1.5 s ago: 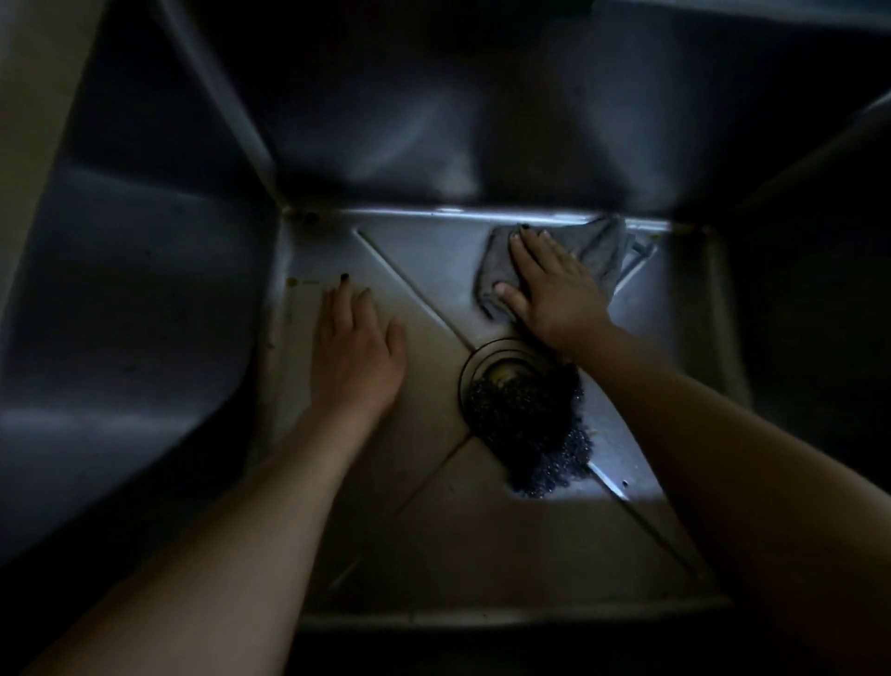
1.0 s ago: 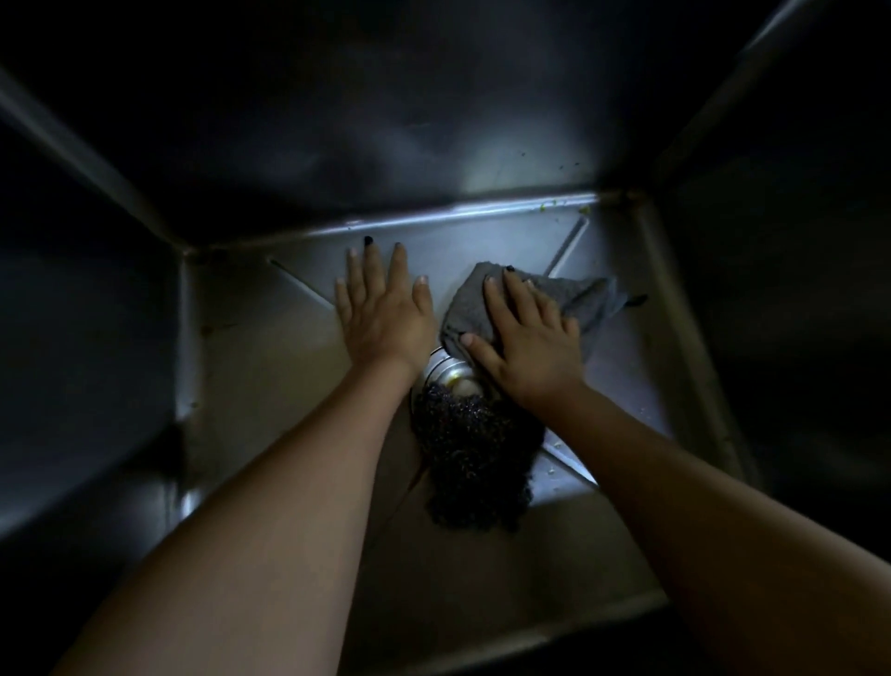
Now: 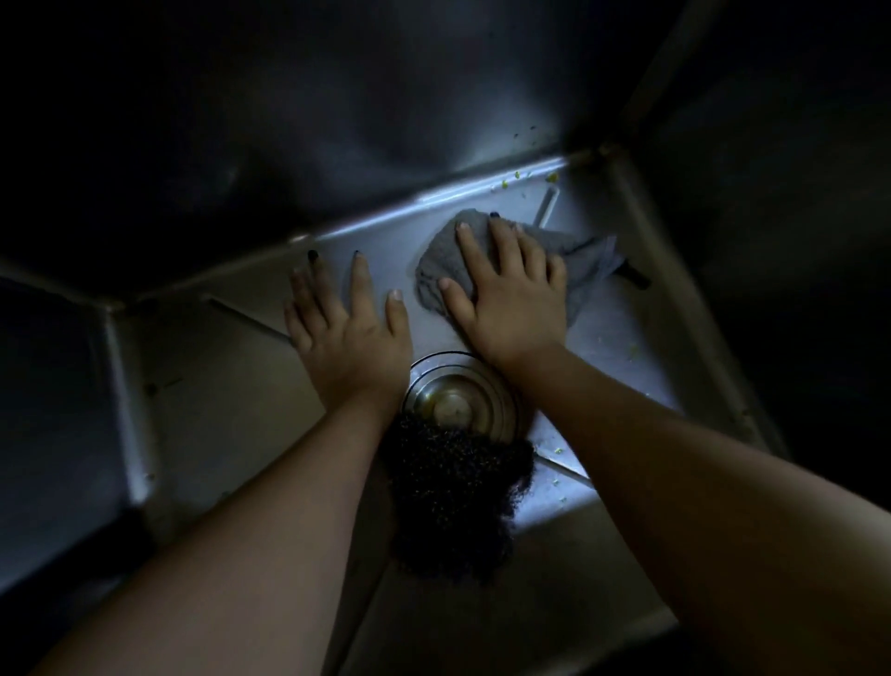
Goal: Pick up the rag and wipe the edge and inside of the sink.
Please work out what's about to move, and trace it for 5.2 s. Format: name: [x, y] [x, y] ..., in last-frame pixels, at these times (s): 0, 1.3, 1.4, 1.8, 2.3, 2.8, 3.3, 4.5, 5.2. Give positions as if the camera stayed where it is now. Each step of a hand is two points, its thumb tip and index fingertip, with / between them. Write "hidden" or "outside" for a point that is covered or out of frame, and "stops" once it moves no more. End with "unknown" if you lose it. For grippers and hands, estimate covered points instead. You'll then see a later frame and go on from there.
gray rag: [512, 262] [558, 293] [553, 288] [548, 208] [573, 269] [589, 223] [563, 218] [589, 271] [604, 375]
left hand: [391, 298]/[355, 261] [392, 302]/[353, 263] [391, 301]/[353, 263] [393, 301]/[354, 264] [394, 301]/[352, 262] [393, 299]/[352, 262] [394, 302]/[354, 262] [397, 301]/[352, 256] [505, 308]/[492, 248]
right hand: [447, 279]/[464, 223] [493, 301]/[522, 271] [486, 290]/[516, 256] [508, 216]/[537, 163] [507, 274]/[540, 222] [539, 222]/[578, 176] [509, 232]/[540, 176] [526, 283]/[549, 230] [531, 363]/[571, 313]

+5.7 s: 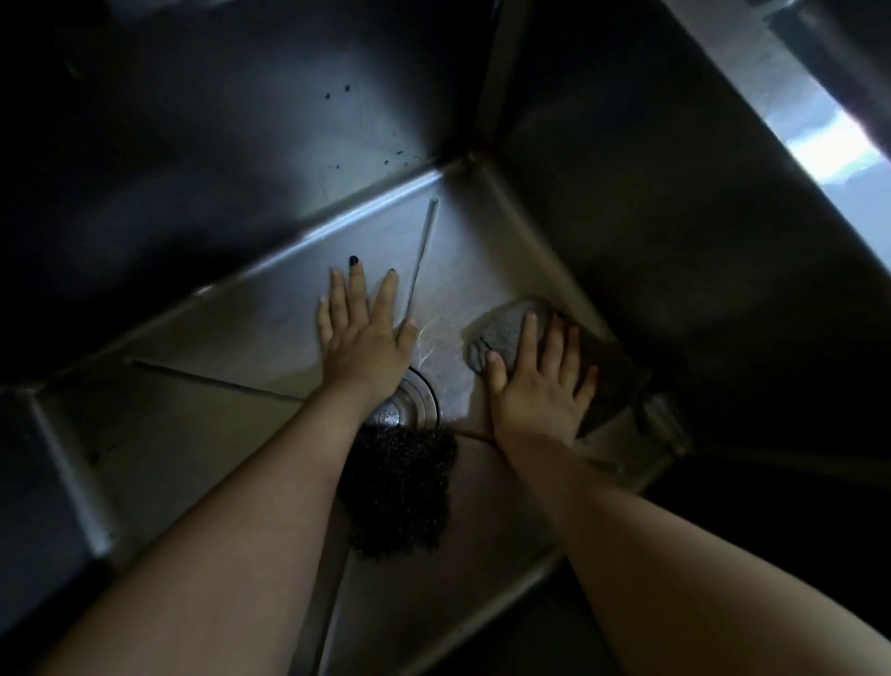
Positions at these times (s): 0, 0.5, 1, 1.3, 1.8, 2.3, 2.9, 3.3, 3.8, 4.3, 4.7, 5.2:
gray rag: [550, 360] [520, 338] [537, 359] [523, 334] [527, 353] [504, 389] [502, 416] [499, 389] [478, 401] [353, 479] [165, 584] [160, 522]
steel wool scrubber: [398, 488] [398, 488] [398, 488] [398, 488] [398, 488] [398, 488] [415, 473] [368, 401] [380, 386] stops
left hand: [411, 317]/[389, 265] [410, 315]/[391, 263] [411, 315]/[391, 263] [402, 311]/[391, 266] [374, 371]/[362, 350] [376, 422]/[347, 397] [388, 479]/[350, 450] [347, 412]/[309, 419] [360, 403]/[332, 403] [197, 504]/[164, 490] outside outside
right hand: [496, 354]/[537, 311] [458, 338]/[494, 291] [476, 358]/[514, 312] [463, 338]/[495, 286] [492, 367]/[481, 320] [482, 329]/[484, 347] [451, 352]/[468, 386] [461, 317]/[466, 346] [437, 331]/[446, 363] [316, 403]/[319, 426] [135, 515]/[146, 533] [95, 515]/[136, 466]

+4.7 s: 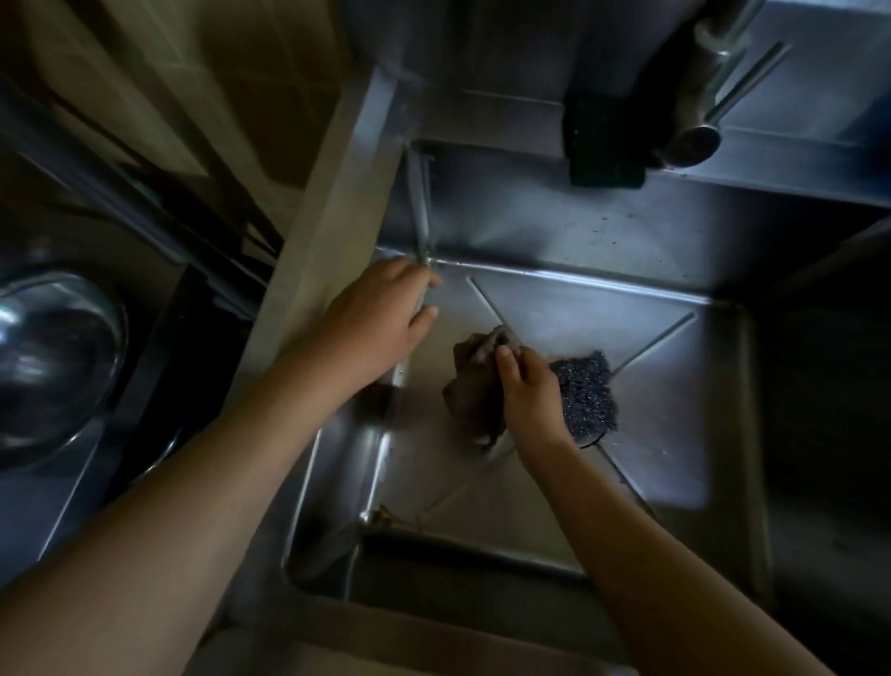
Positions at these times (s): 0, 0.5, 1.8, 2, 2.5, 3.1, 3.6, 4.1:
gray rag: [480, 383] [450, 361] [466, 327] [453, 364] [469, 297] [446, 387] [464, 314] [450, 364]
left hand: [434, 300]/[436, 270] [383, 262]/[389, 225] [382, 242]/[375, 192] [382, 242]/[374, 196] [384, 244]/[378, 197] [381, 240]/[376, 195] [381, 238]/[376, 192] [381, 243]/[378, 201]
right hand: [499, 347]/[488, 358] [439, 335]/[455, 328] [433, 319]/[442, 309] [421, 363]/[426, 345] [427, 295]/[430, 281] [411, 394]/[415, 369] [421, 311]/[426, 291] [406, 353]/[419, 340]

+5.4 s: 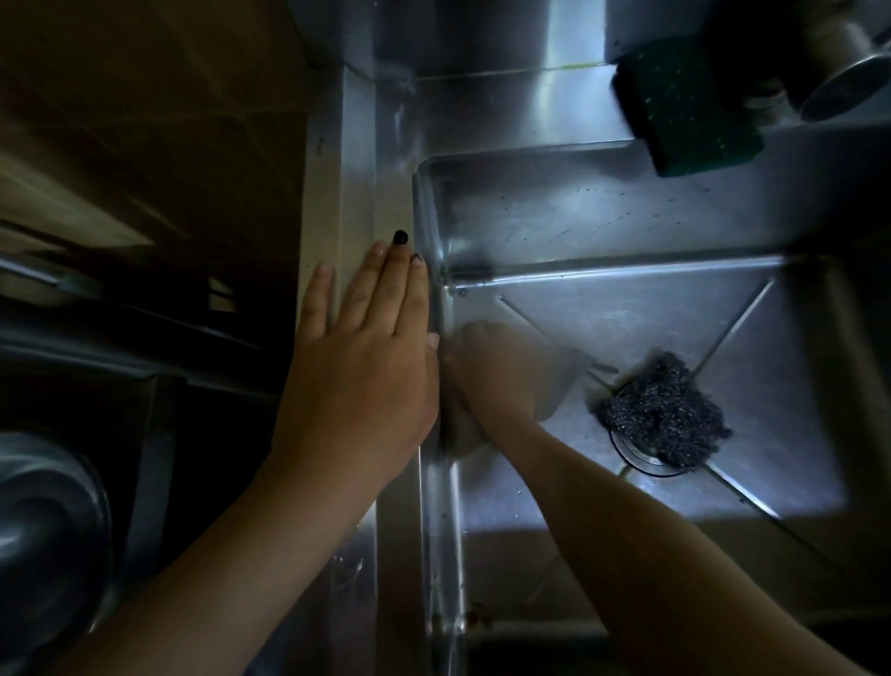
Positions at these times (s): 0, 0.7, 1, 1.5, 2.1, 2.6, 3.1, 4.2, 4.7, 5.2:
gray rag: [512, 374] [502, 441] [449, 374] [418, 243] [430, 351] [425, 284] [436, 398] [438, 440] [438, 535] [429, 494]
left hand: [430, 322]/[403, 256] [413, 311]/[402, 253] [411, 320]/[398, 249] [396, 315]/[390, 258] [395, 318]/[390, 254] [382, 323]/[392, 251] [395, 317]/[395, 241] [390, 307]/[397, 230] [403, 375]/[399, 305] [391, 496]/[387, 413]
right hand: [450, 360]/[472, 346] [487, 401]/[482, 399] [464, 316]/[447, 307] [424, 220]/[415, 203] [432, 324]/[427, 311] [428, 261]/[426, 244] [432, 361]/[430, 351] [443, 411]/[445, 396] [431, 474]/[423, 456] [437, 485]/[432, 435]

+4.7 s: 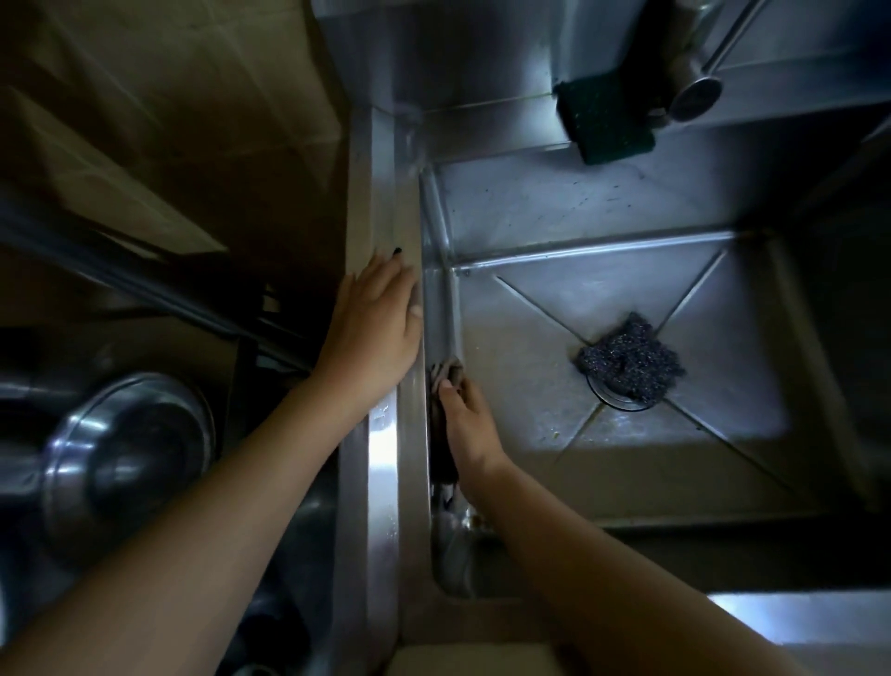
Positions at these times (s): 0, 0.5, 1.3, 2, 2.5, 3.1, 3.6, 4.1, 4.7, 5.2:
gray rag: [443, 425] [434, 389] [449, 444] [448, 404] [452, 472] [464, 507] [460, 508] [461, 490] [469, 508] [480, 316]
left hand: [413, 297]/[411, 255] [406, 367]/[404, 326] [404, 369]/[404, 324] [405, 369]/[403, 326] [405, 369]/[403, 326] [416, 423]/[410, 365] [408, 421]/[412, 376] [405, 420]/[413, 377] [409, 420]/[413, 385] [428, 237]/[427, 213]
right hand: [437, 381]/[431, 372] [438, 377]/[437, 354] [448, 402]/[451, 401] [438, 365]/[445, 362] [440, 416]/[438, 407] [462, 460]/[450, 440] [447, 460]/[445, 444] [456, 449]/[463, 442] [457, 461]/[445, 456] [483, 280]/[483, 284]

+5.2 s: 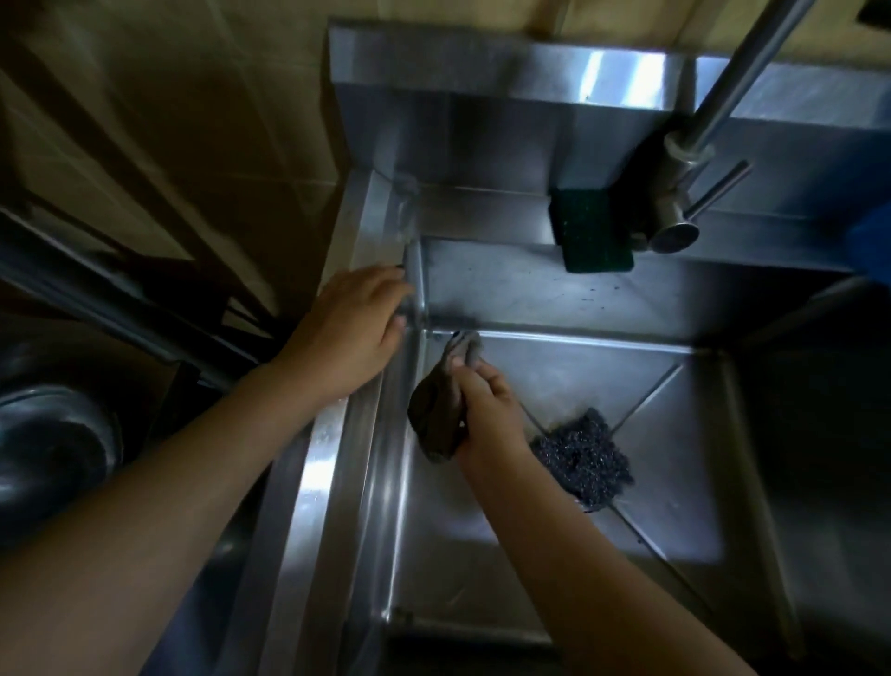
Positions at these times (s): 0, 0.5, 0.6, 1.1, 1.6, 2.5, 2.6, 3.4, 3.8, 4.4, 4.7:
gray rag: [440, 397] [437, 265] [438, 266] [439, 290] [443, 323] [486, 321] [486, 328] [513, 318] [519, 330] [578, 320] [566, 290]
left hand: [401, 312]/[405, 285] [413, 224]/[437, 200] [415, 226]/[440, 197] [423, 238]/[452, 211] [416, 235]/[455, 213] [481, 257]/[518, 224] [486, 266]/[520, 227] [489, 259]/[524, 223] [497, 265]/[525, 223] [579, 282]/[619, 231] [572, 263]/[609, 230]
right hand: [450, 363]/[449, 364] [444, 239]/[459, 259] [440, 242]/[456, 259] [439, 273]/[459, 282] [454, 301]/[465, 313] [497, 297]/[511, 308] [495, 303]/[508, 315] [535, 299]/[545, 308] [547, 310]/[550, 318] [612, 308]/[617, 316] [582, 261]/[603, 272]

